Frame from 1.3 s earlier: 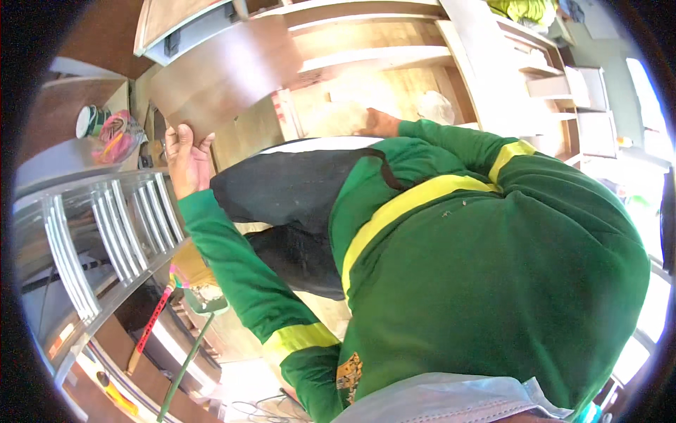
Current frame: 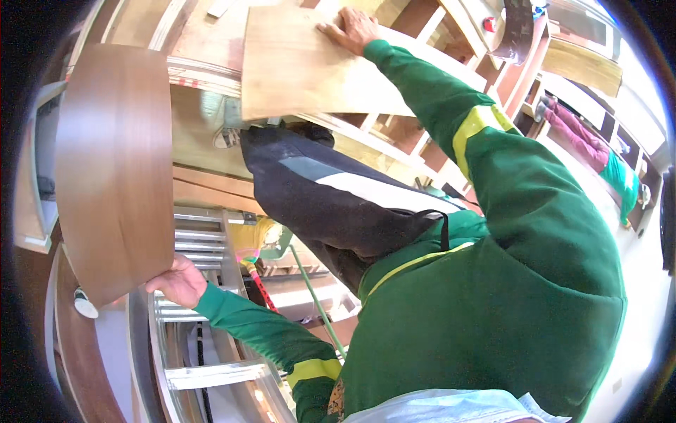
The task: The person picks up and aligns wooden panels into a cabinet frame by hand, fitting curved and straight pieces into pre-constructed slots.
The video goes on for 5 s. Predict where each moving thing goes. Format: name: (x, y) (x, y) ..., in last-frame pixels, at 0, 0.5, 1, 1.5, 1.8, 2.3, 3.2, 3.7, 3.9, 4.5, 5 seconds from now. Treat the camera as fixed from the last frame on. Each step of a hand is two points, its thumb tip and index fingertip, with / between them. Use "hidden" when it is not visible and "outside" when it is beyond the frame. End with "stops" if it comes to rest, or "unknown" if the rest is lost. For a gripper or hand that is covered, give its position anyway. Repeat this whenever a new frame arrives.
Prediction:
thin brown laminate sheet: (114, 169) (138, 148) (99, 195) (131, 147) (150, 63) outside (383, 5) (366, 33) (374, 20) (358, 30) (360, 29)
light plywood board: (338, 72) (347, 115) (320, 101) (286, 91) (271, 106) (271, 106) (271, 106) (271, 106) (271, 106) (282, 103) (318, 104)
left hand: (152, 297)/(143, 273) (156, 276)/(134, 250) (162, 307)/(136, 289) (194, 252)/(175, 239) (186, 194)/(162, 170) (237, 64)/(207, 39) (318, 65)/(311, 43) (303, 65)/(299, 68) (305, 67)/(301, 71) (250, 110)/(233, 125) (272, 141)/(265, 149)
right hand: (316, 31)/(339, 19) (326, 84)/(338, 64) (324, 83)/(333, 60) (331, 64)/(331, 58) (350, 10)/outside outside (351, 40)/(339, 41) (378, 21)/(369, 20) (394, 11)/(389, 9) (384, 13)/(375, 11) (389, 15)/(372, 14)

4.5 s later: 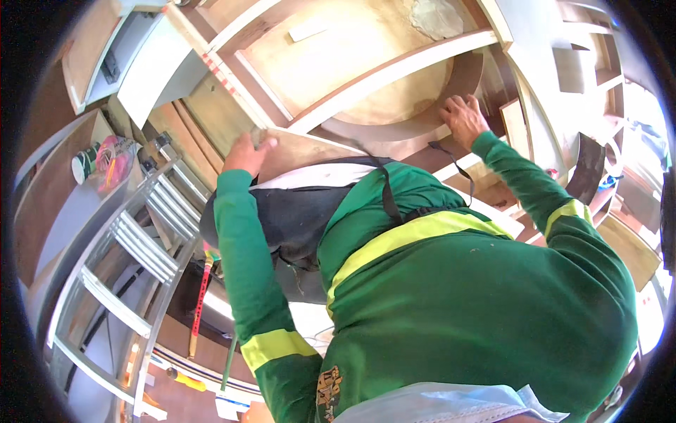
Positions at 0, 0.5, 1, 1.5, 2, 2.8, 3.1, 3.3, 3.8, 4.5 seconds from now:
thin brown laminate sheet: (419, 124) (424, 124) (414, 120) (399, 86) (365, 87) (382, 78) (371, 82) (370, 78) (385, 106) (374, 87)
light plywood board: (308, 151) (340, 172) (411, 175) stops
left hand: (275, 139)/(259, 141) (278, 177)/(273, 179) (359, 130)/(359, 123) (343, 113)/(333, 110) (321, 111)/(311, 97) (316, 110)/(312, 84) (309, 119)/(301, 87) (299, 122)/(293, 91) (306, 133)/(298, 104) (366, 142)/(333, 102)
right hand: (452, 119)/(446, 113) (457, 124)/(442, 115) (452, 109)/(447, 102) (459, 73)/(454, 68) (440, 58)/(441, 56) (425, 66)/(432, 48) (417, 58)/(420, 49) (412, 53)/(416, 43) (417, 81)/(411, 69) (435, 126)/(434, 80)

